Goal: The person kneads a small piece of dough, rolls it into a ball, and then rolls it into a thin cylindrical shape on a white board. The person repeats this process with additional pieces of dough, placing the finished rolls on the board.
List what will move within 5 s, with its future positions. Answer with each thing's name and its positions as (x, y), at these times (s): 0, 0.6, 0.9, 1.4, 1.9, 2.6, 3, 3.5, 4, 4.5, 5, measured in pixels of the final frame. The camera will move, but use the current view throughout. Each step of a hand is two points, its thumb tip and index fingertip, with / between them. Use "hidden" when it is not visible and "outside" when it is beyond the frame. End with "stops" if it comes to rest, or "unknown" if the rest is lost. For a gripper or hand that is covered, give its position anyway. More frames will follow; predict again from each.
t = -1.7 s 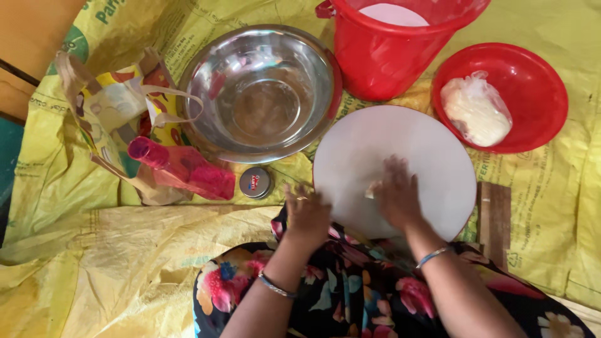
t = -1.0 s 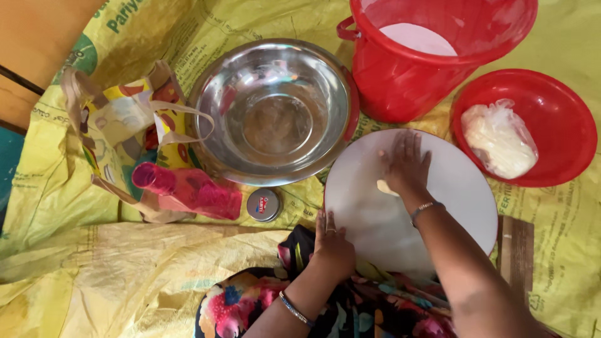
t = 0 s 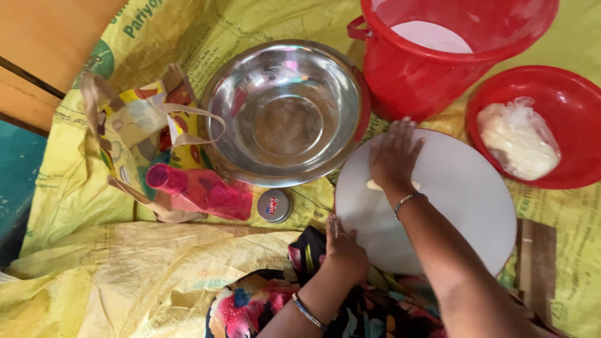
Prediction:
pale dough roll: (392, 186) (385, 205) (409, 234) (402, 175) (402, 203) (403, 208) (411, 179) (401, 203) (400, 227) (399, 229) (420, 238)
left hand: (362, 266)/(354, 248) (346, 266)/(337, 244) (336, 244)/(326, 237) (344, 241)/(333, 224) (350, 240)/(339, 219) (355, 245)/(348, 220) (357, 241)/(349, 217) (354, 241)/(345, 223) (365, 235)/(363, 220) (384, 233)/(388, 222) (400, 244)/(407, 237)
right hand: (374, 145)/(396, 123) (343, 190)/(358, 165) (380, 263)/(380, 231) (398, 138)/(429, 123) (388, 194)/(401, 169) (408, 199)/(435, 187) (423, 137)/(449, 129) (404, 183)/(412, 162) (398, 250)/(404, 216) (396, 240)/(393, 221) (408, 246)/(411, 225)

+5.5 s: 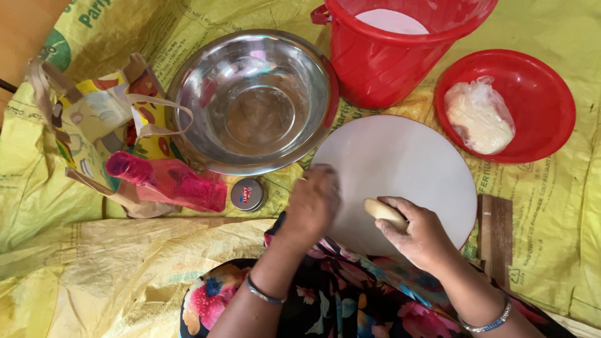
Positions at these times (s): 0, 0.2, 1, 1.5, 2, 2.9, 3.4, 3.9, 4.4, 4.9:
pale dough roll: (385, 212) (386, 211) (391, 200) (387, 167) (390, 195) (384, 174) (382, 203) (376, 177) (377, 178) (380, 218)
left hand: (337, 192)/(336, 186) (302, 186)/(295, 186) (327, 214)/(320, 208) (334, 231)/(322, 214) (334, 232)/(324, 215) (335, 231)/(324, 211) (328, 219)/(326, 208) (329, 226)/(325, 213) (330, 229)/(324, 217) (326, 227)/(325, 215)
right hand: (378, 222)/(381, 200) (380, 219)/(383, 198) (377, 204)/(395, 180) (370, 130)/(400, 114) (367, 198)/(368, 171) (346, 140)/(369, 122) (336, 201)/(355, 176) (387, 155)/(411, 145) (381, 145)/(397, 128) (362, 237)/(372, 207)

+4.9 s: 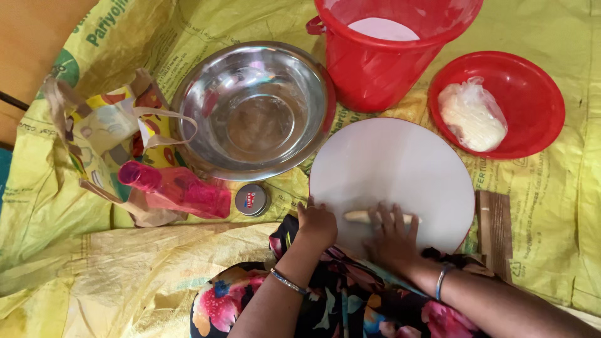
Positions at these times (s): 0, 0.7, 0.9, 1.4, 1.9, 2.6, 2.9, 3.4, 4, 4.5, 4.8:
pale dough roll: (381, 217) (375, 169) (372, 169) (379, 193) (378, 214) (371, 183) (372, 205) (373, 204) (372, 198) (376, 216) (377, 199)
right hand: (364, 236)/(373, 206) (365, 139)/(384, 121) (362, 137)/(380, 119) (356, 188)/(357, 170) (342, 220)/(356, 192) (337, 154)/(355, 134) (332, 203)/(338, 176) (381, 189)/(401, 171) (372, 174)/(382, 152) (366, 218)/(380, 194) (367, 181)/(389, 163)

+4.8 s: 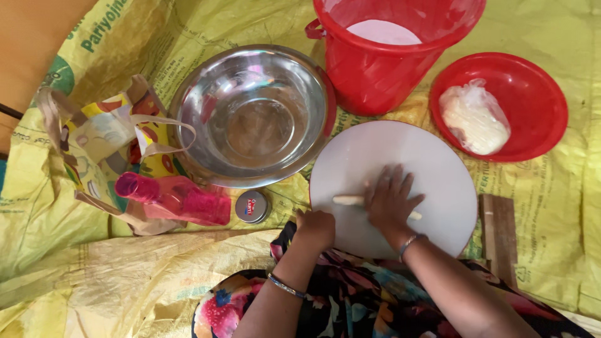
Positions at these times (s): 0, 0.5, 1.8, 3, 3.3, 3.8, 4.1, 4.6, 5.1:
pale dough roll: (377, 205) (375, 193) (370, 190) (371, 196) (369, 182) (370, 198) (364, 208) (373, 221) (370, 204)
left hand: (324, 233)/(324, 229) (325, 236)/(323, 228) (326, 243)/(324, 231) (375, 191)/(356, 164) (368, 155)/(349, 132) (367, 182)/(355, 158) (367, 208)/(359, 177) (365, 231)/(365, 207) (374, 207)/(367, 201)
right hand: (367, 186)/(389, 168) (354, 171)/(358, 149) (336, 159)/(358, 139) (381, 184)/(399, 164) (374, 156)/(393, 134) (370, 178)/(378, 154) (371, 203)/(371, 183) (386, 232)/(381, 212) (378, 214)/(381, 207)

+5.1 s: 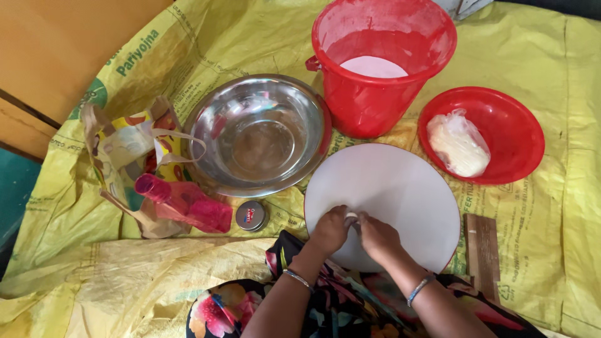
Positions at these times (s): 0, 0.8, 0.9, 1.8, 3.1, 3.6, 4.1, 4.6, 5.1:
pale dough roll: (351, 216) (382, 236) (383, 235) (345, 219) (342, 204) (348, 231) (343, 200) (342, 212) (343, 227)
short dough roll with a torn end: hidden (350, 173) (362, 162) (368, 167) stops
left hand: (354, 219)/(348, 214) (355, 176)/(363, 163) (367, 175)/(377, 155) (330, 202)/(312, 183) (357, 187)/(332, 166) (375, 242)/(346, 214) (364, 183)/(341, 159) (366, 214)/(347, 180) (380, 230)/(359, 197)
right hand: (357, 226)/(361, 220) (359, 236)/(355, 214) (359, 235)/(355, 213) (365, 202)/(372, 189) (396, 228)/(399, 205) (398, 227)/(403, 204) (396, 235)/(401, 206) (395, 235)/(401, 209) (398, 228)/(396, 209)

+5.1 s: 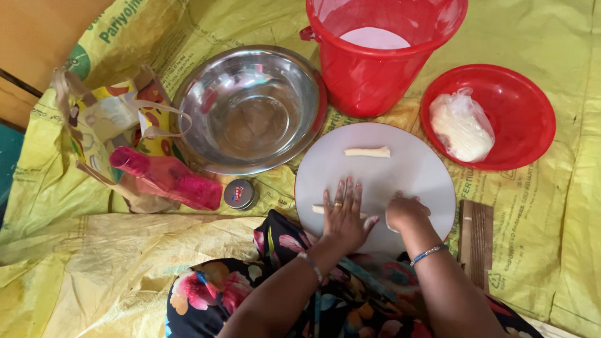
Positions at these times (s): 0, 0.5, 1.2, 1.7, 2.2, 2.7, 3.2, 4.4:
pale dough roll: (340, 212) (343, 186) (342, 220) (347, 209) (348, 196) (353, 227) (356, 206) (352, 219)
left hand: (378, 217)/(358, 182) (379, 158)/(363, 128) (388, 241)/(374, 204) (353, 190)/(331, 164) (352, 163)/(332, 141) (371, 231)/(353, 194) (367, 189)/(343, 161) (379, 209)/(353, 183)

